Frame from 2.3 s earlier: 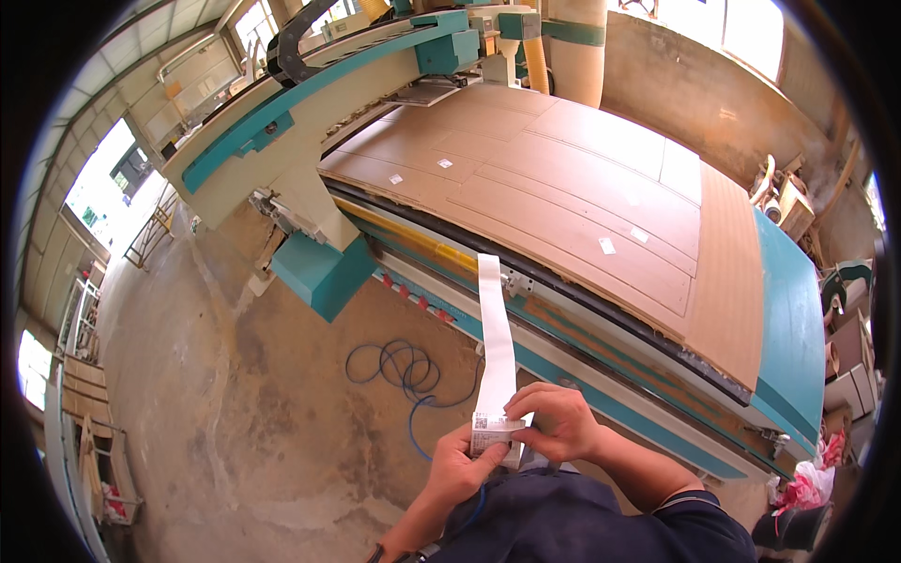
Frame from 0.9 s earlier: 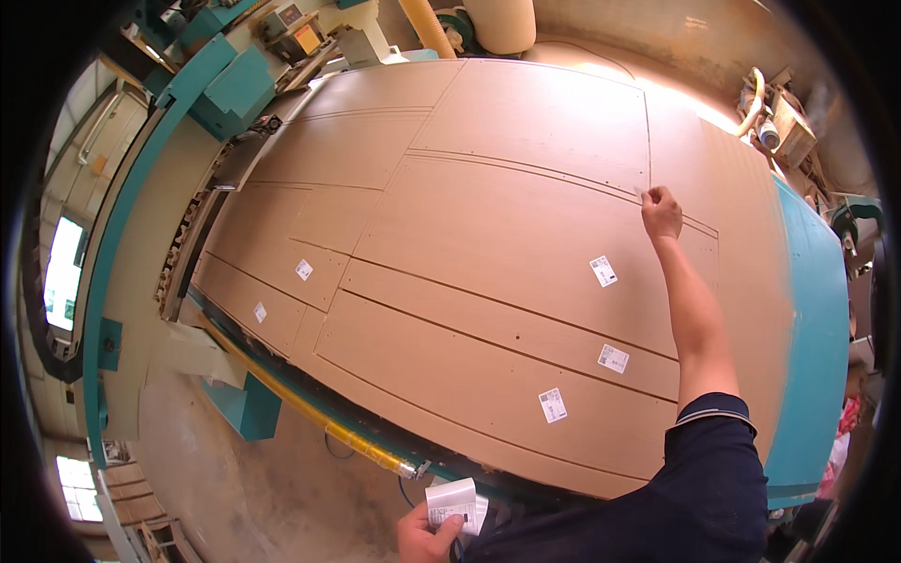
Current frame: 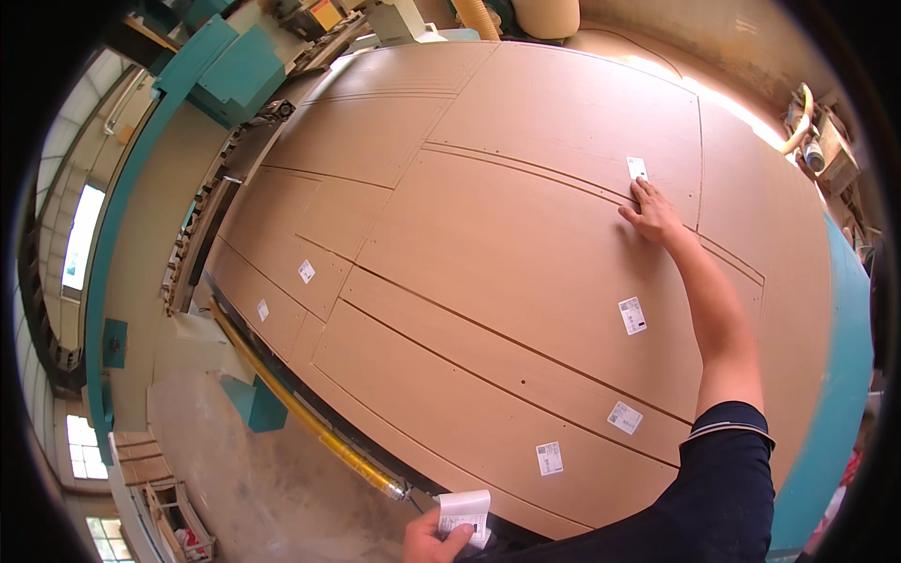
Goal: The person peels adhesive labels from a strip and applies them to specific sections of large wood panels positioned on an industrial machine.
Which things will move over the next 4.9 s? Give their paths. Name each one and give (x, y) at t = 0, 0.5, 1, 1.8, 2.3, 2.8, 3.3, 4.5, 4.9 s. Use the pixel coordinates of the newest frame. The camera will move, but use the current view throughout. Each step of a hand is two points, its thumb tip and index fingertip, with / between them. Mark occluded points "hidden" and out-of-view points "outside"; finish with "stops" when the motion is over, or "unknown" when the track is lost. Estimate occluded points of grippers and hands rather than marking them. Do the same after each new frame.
long white label strip: (465, 515) (342, 562) outside outside outside (219, 485) (209, 453) (255, 408) (272, 396)
small white adhesive label: hidden hidden hidden hidden hidden hidden (208, 441) (236, 389) (340, 192)
left hand: (466, 522)/(468, 507) outside/(343, 549) outside outside outside/(251, 557) (216, 492)/(214, 467) (213, 459)/(216, 439) (249, 406)/(258, 402) (262, 399)/(270, 392)
right hand: (626, 210)/(638, 184) (437, 489)/(430, 472) outside outside outside (213, 469)/(207, 458) (216, 468)/(199, 438) (245, 390)/(242, 385) (338, 186)/(341, 186)

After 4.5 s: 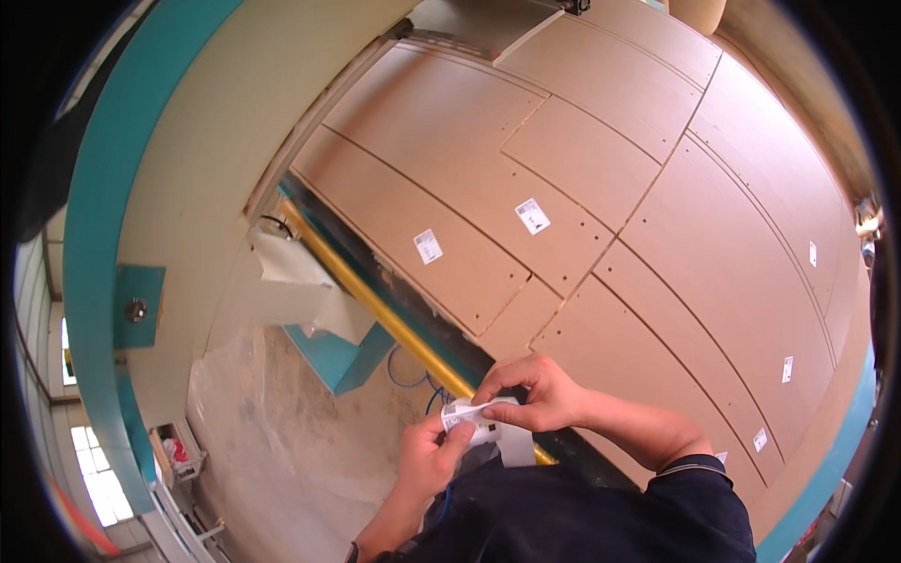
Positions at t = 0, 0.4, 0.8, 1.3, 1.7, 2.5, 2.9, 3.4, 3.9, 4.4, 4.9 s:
long white label strip: (479, 426) (499, 403) (500, 396) (461, 425) (373, 469) (265, 517) (243, 479) (207, 433) (197, 393) (194, 380) (217, 351)
small white adhesive label: (470, 410) (595, 131) (618, 102) (631, 120) stops
small white adhesive label: hidden hidden hidden hidden hidden (247, 527) (226, 486) (192, 436) (180, 395) (177, 377) (188, 337)
left hand: (469, 425)/(477, 415) (486, 410)/(488, 395) (489, 401)/(489, 388) (448, 425)/(456, 408) (359, 468)/(362, 450) (259, 520)/(254, 507) (246, 486)/(243, 476) (211, 441)/(211, 434) (199, 399)/(201, 391) (196, 379)/(200, 373) (215, 341)/(219, 333)
right hand: (491, 411)/(483, 403) (605, 129)/(603, 129) (610, 122)/(618, 103) (611, 167)/(623, 142) (465, 371)/(459, 352) (269, 511)/(260, 505) (245, 475)/(237, 469) (212, 432)/(206, 424) (202, 398)/(195, 387) (197, 387)/(186, 376) (212, 337)/(210, 331)

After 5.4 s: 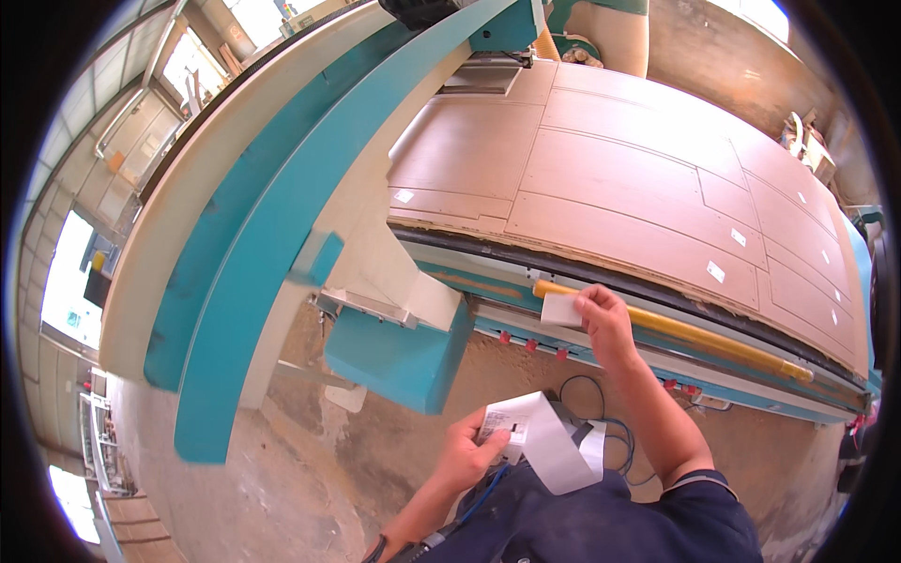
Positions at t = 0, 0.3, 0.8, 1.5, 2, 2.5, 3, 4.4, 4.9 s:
long white label strip: (524, 434) (489, 355) (479, 292) (501, 288) (571, 431) (697, 462) (782, 463) outside outside
small white adhesive label: (562, 310) (494, 197) (518, 133) (519, 166) stops
left hand: (508, 433)/(513, 411) (475, 359)/(473, 347) (473, 297)/(471, 291) (489, 297)/(479, 282) (569, 438)/(564, 418) (697, 480)/(696, 465) (782, 469)/(780, 456) outside outside
right hand: (576, 302)/(574, 304) (500, 197)/(500, 198) (513, 146)/(514, 146) (510, 220)/(511, 205) (607, 409)/(597, 401) (712, 462)/(711, 458) (793, 454)/(789, 455) unknown

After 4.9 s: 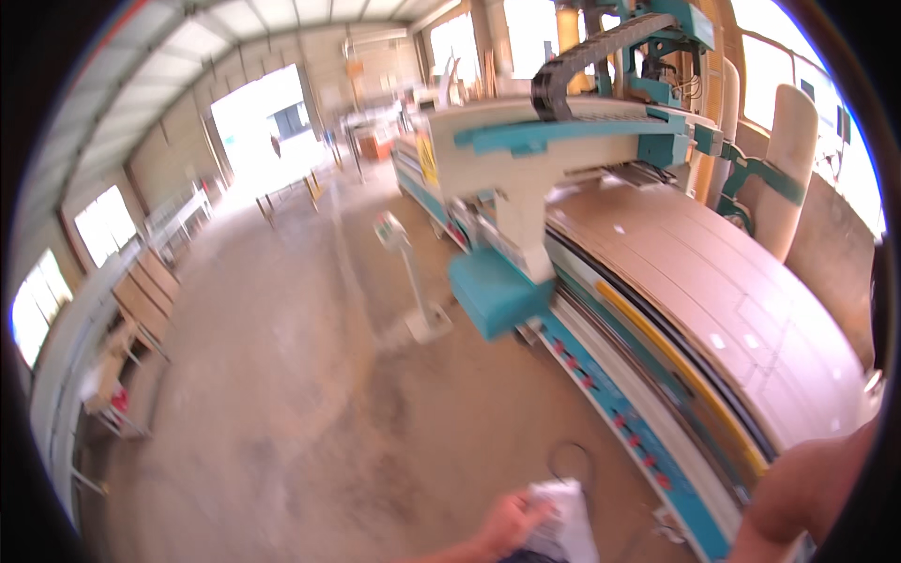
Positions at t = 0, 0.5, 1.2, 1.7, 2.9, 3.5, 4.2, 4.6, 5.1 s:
long white label strip: (560, 518) (543, 510) (510, 494) (476, 437) (381, 296) (375, 276) (376, 242) (375, 249) (318, 311)
left hand: (531, 486)/(535, 481) (526, 505)/(528, 498) (501, 498)/(514, 475) (452, 417)/(474, 411) (304, 204)/(312, 202) (293, 198)/(303, 197) (283, 185)/(295, 184) (281, 186)/(293, 184) (297, 270)/(306, 268)
right hand: (723, 540)/(799, 435) (768, 482)/(815, 403) (729, 544)/(775, 499) (488, 508)/(497, 493) (501, 450)/(501, 448) (483, 401)/(484, 387) (480, 375)/(484, 361) (498, 387)/(499, 376) (454, 331)/(450, 331)

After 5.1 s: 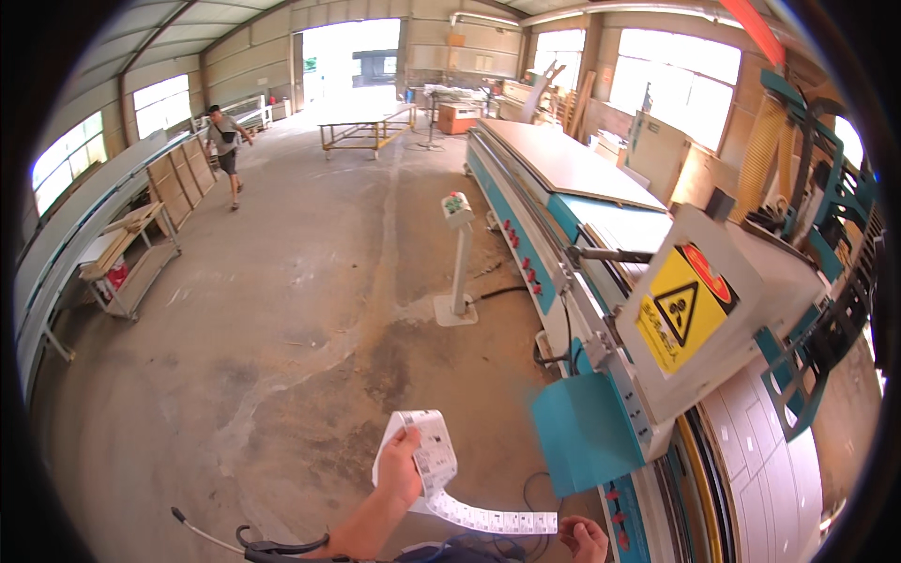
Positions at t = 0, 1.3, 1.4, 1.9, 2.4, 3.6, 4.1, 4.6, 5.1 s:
long white label strip: (434, 481) (357, 305) (366, 291) (381, 233) (391, 192) (409, 179) (416, 181) stops
left hand: (413, 428)/(423, 423) (341, 303)/(347, 299) (351, 290)/(357, 288) (372, 231)/(378, 235) (385, 196)/(389, 200) (405, 182)/(406, 187) (413, 184)/(414, 190) (413, 181)/(416, 186) (414, 173)/(417, 179)
right hand: (578, 527)/(571, 521) (395, 137)/(374, 164) (389, 162)/(366, 182) (403, 222)/(402, 223) (395, 190)/(394, 192) (404, 177)/(406, 181) (412, 179)/(414, 182) (413, 186)/(415, 190) (416, 183)/(422, 185)

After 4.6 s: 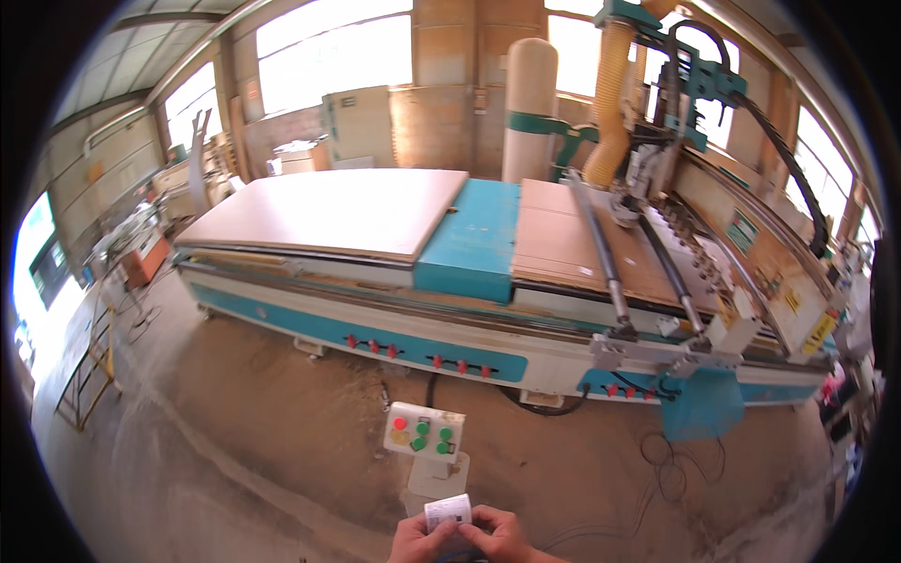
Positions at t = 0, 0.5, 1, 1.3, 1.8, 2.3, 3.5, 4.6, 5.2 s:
long white label strip: (448, 514) (412, 500) (393, 505) (394, 504) (381, 510) (391, 519) (385, 530) (384, 528) (371, 538)
left hand: (454, 524)/(461, 520) (423, 513)/(432, 509) (406, 516)/(411, 508) (415, 517)/(418, 508) (397, 522)/(402, 513) (395, 525)/(399, 518) (389, 530)/(393, 521) (383, 527)/(388, 518) (371, 536)/(375, 526)
right hand: (464, 527)/(462, 522) (440, 513)/(431, 499) (419, 523)/(409, 505) (424, 524)/(413, 506) (408, 529)/(398, 509) (403, 535)/(394, 516) (399, 548)/(387, 526) (401, 543)/(391, 523) (474, 432)/(479, 417)

